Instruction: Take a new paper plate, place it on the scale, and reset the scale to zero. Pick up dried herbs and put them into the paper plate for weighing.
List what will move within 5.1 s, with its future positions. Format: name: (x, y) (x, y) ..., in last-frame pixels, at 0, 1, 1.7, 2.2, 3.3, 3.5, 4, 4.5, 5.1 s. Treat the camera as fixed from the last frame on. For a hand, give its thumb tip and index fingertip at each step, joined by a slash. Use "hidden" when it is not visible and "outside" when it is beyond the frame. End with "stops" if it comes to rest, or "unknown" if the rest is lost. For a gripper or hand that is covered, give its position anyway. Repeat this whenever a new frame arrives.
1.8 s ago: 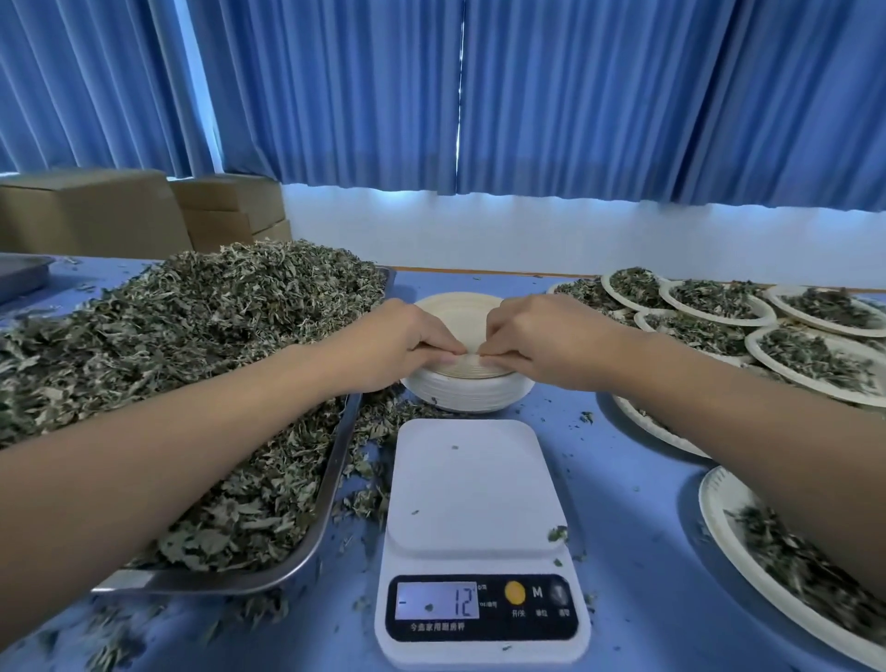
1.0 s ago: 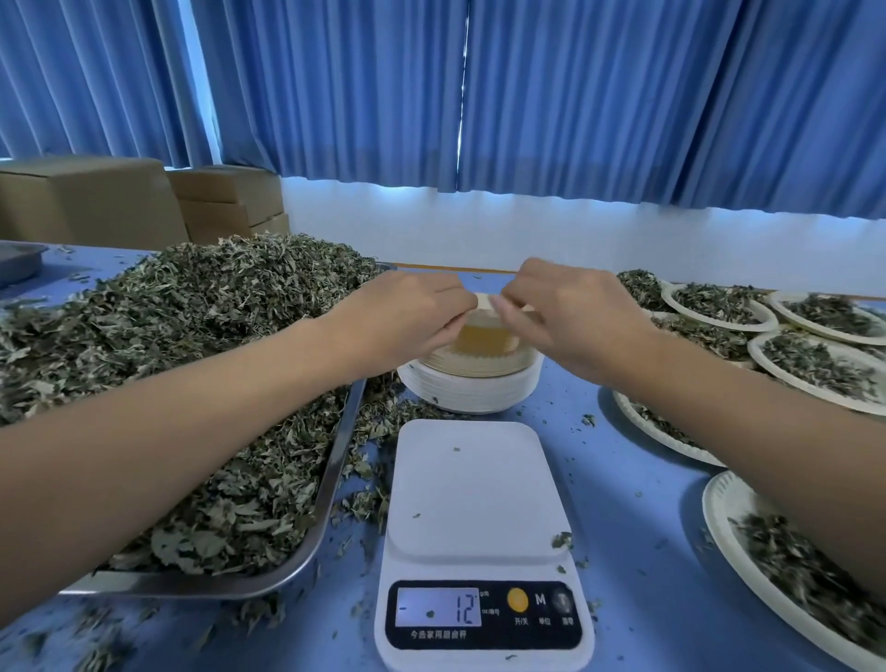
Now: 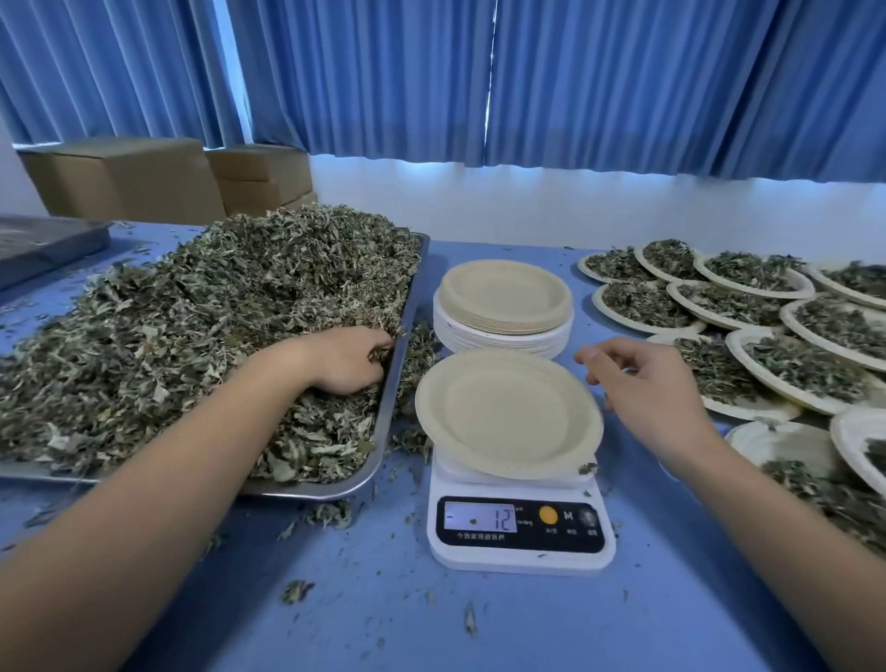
handful of dried herbs: (379, 353) (365, 321) (351, 301) (434, 305) (482, 386) stops
handful of dried herbs: hidden hidden hidden hidden (362, 345) (369, 317) (511, 406) (524, 413) (524, 413)
left hand: (378, 365)/(389, 333) (355, 340)/(371, 296) (357, 312)/(348, 281) (458, 330)/(457, 300) (368, 351)/(378, 322) (379, 332)/(385, 307) (525, 358)/(525, 313) (404, 374)/(394, 360) (375, 365)/(369, 344)
right hand: (584, 345)/(578, 368) (599, 355)/(581, 372) stops

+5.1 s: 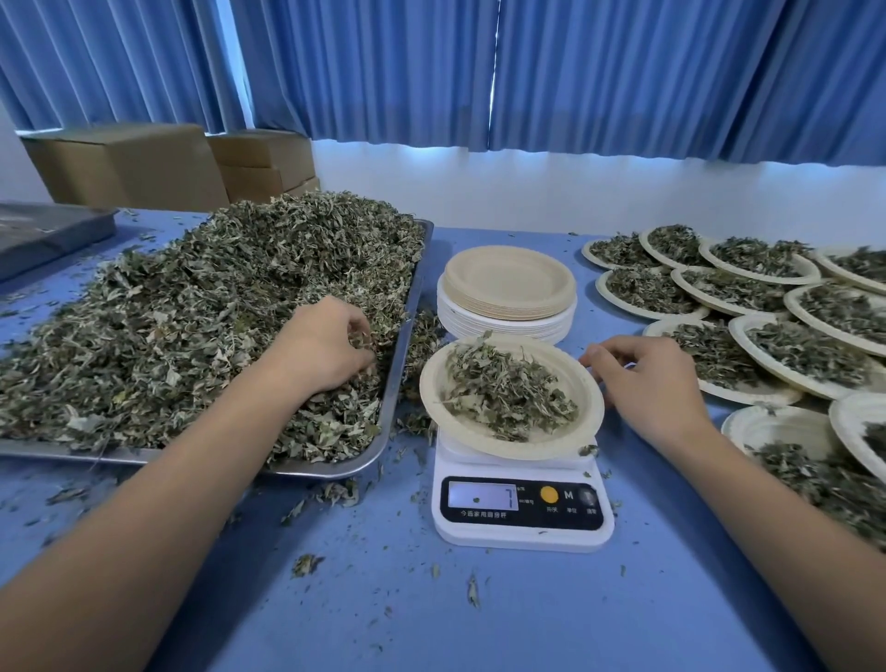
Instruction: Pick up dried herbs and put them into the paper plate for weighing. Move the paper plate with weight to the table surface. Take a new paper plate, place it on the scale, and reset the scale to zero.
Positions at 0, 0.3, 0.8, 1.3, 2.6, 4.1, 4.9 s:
beige paper plate: (512, 396) (512, 396) (540, 358) (820, 327) outside hidden hidden
left hand: (379, 350)/(373, 329) (469, 367)/(449, 339) (513, 347)/(521, 322) (862, 348)/(785, 316) outside (487, 292)/(488, 292) (494, 300)/(490, 304)
right hand: (596, 345)/(581, 368) (571, 345)/(575, 375) (593, 342)/(591, 349) (871, 336)/(881, 349) outside (506, 311)/(501, 300) (509, 308)/(501, 303)

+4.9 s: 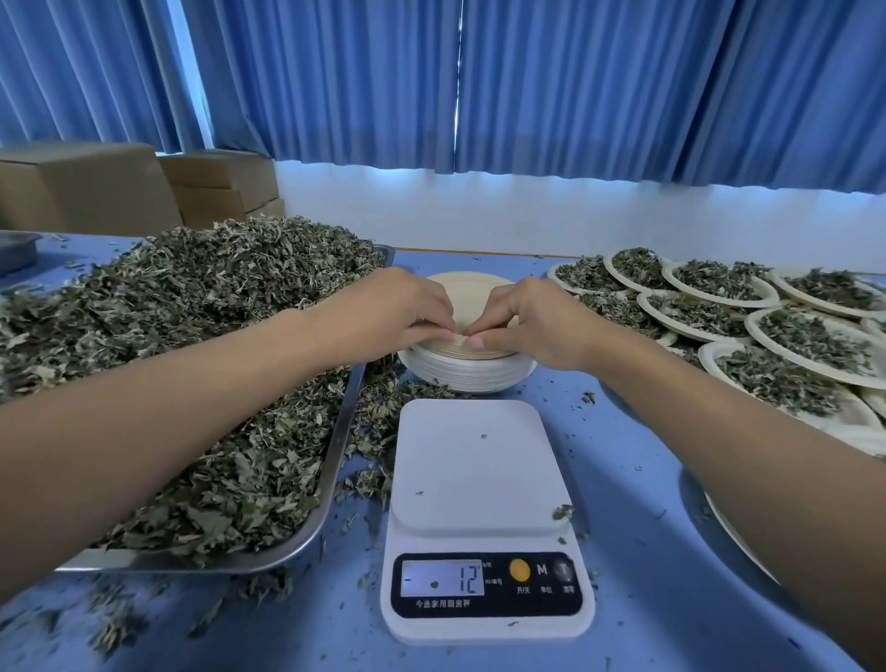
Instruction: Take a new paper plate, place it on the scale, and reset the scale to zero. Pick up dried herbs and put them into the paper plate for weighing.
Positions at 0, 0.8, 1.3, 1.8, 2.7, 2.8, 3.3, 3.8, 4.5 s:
beige paper plate: (467, 308) (465, 307) (463, 287) (481, 317) (478, 439) stops
handful of dried herbs: hidden hidden hidden hidden (311, 422) (312, 420) (326, 369) (318, 318) (481, 413)
left hand: (453, 336)/(450, 339) (444, 332)/(462, 335) (451, 299)/(451, 297) (458, 340)/(457, 319) (286, 465)/(337, 401) (278, 467)/(333, 397) (307, 397)/(322, 347) (326, 337)/(309, 286) (406, 331)/(399, 324)
right hand: (470, 344)/(462, 338) (472, 338)/(461, 335) (460, 282)/(482, 299) (549, 319)/(541, 323) (586, 350)/(567, 397) (580, 353)/(562, 400) (570, 363)/(555, 398) (570, 365)/(557, 404) (568, 378)/(561, 411)

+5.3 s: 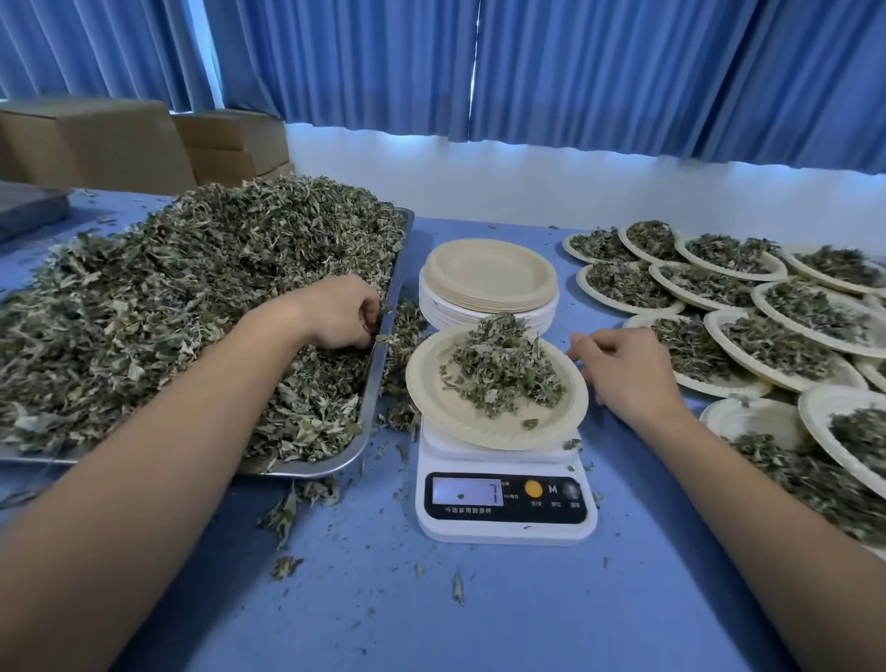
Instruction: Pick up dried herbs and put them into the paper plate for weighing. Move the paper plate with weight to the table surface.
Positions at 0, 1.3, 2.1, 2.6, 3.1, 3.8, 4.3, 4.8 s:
beige paper plate: (497, 387) (585, 345) (819, 270) (827, 273) (816, 270) stops
handful of dried herbs: (503, 363) (590, 330) (827, 258) stops
left hand: (363, 343)/(368, 331) (541, 284)/(521, 301) (758, 259)/(748, 251) (761, 258)/(764, 253) (612, 250)/(633, 254) (480, 299)/(492, 295) (479, 292)/(492, 286) (469, 272)/(489, 264)
right hand: (577, 331)/(566, 359) (644, 325)/(649, 338) outside outside/(874, 262) (652, 261)/(625, 258) (508, 292)/(496, 298) (506, 281)/(503, 298) (523, 257)/(535, 271)

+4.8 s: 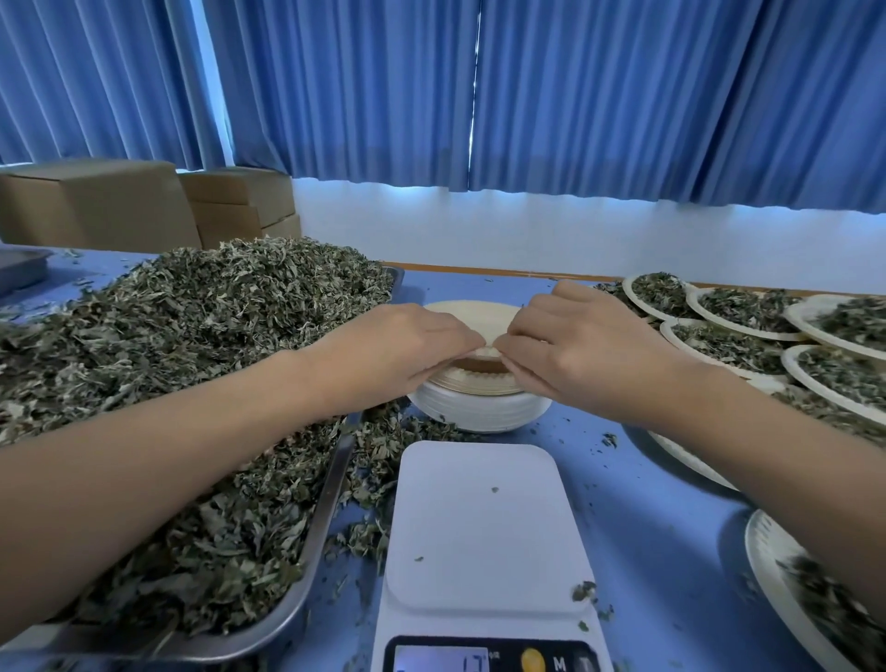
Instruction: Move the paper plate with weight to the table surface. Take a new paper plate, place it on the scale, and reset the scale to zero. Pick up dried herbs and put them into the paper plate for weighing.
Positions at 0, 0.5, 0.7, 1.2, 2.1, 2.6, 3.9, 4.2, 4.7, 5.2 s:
beige paper plate: (479, 330) (481, 330) (479, 330) (478, 330) (507, 427) (504, 515) stops
handful of dried herbs: hidden hidden hidden hidden hidden (332, 419) (311, 373) (379, 363) (487, 475) (487, 475)
left hand: (451, 350)/(476, 340) (452, 346)/(478, 340) (449, 348)/(476, 342) (456, 353)/(479, 346) (431, 360)/(436, 350) (332, 444)/(354, 397) (295, 407)/(314, 386) (425, 397)/(409, 364) (376, 352)/(394, 353) (254, 398)/(240, 359)
right hand: (515, 332)/(530, 347) (503, 348)/(497, 353) (498, 350)/(491, 357) (492, 342)/(499, 357) (567, 401)/(551, 376) (595, 399)/(572, 436) (600, 410)/(573, 458) stops

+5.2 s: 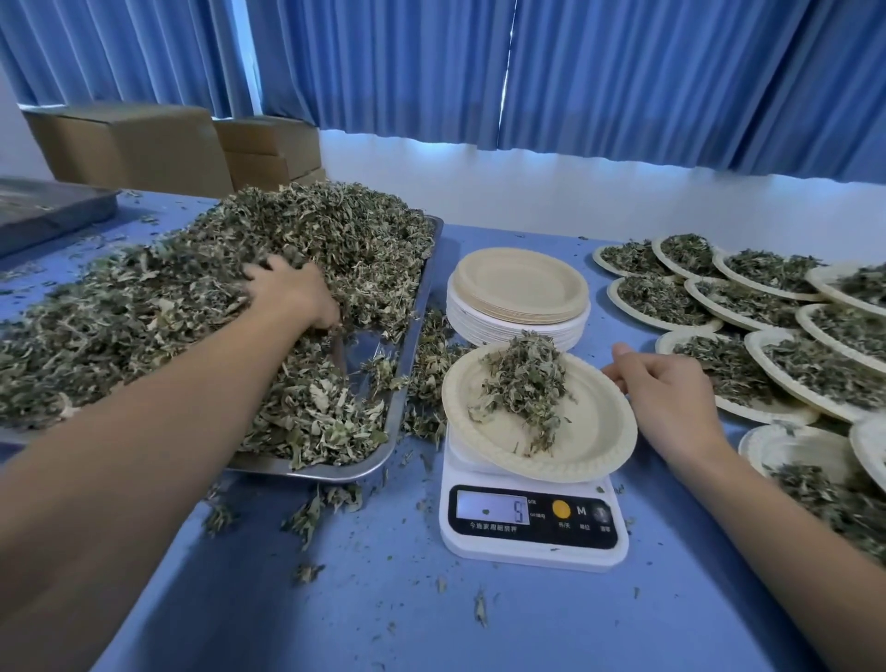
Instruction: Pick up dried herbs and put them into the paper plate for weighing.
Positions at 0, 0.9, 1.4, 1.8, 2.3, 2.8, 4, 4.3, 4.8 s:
handful of dried herbs: hidden hidden hidden hidden (396, 312) (380, 267) (393, 250) (499, 271) (552, 398)
left hand: (318, 322)/(304, 290) (408, 287)/(401, 303) (418, 267)/(421, 255) (412, 286)/(411, 275) (397, 328)/(399, 322) (379, 277)/(383, 264) (376, 240)/(394, 232) (510, 275)/(507, 256) (514, 320)/(524, 292)

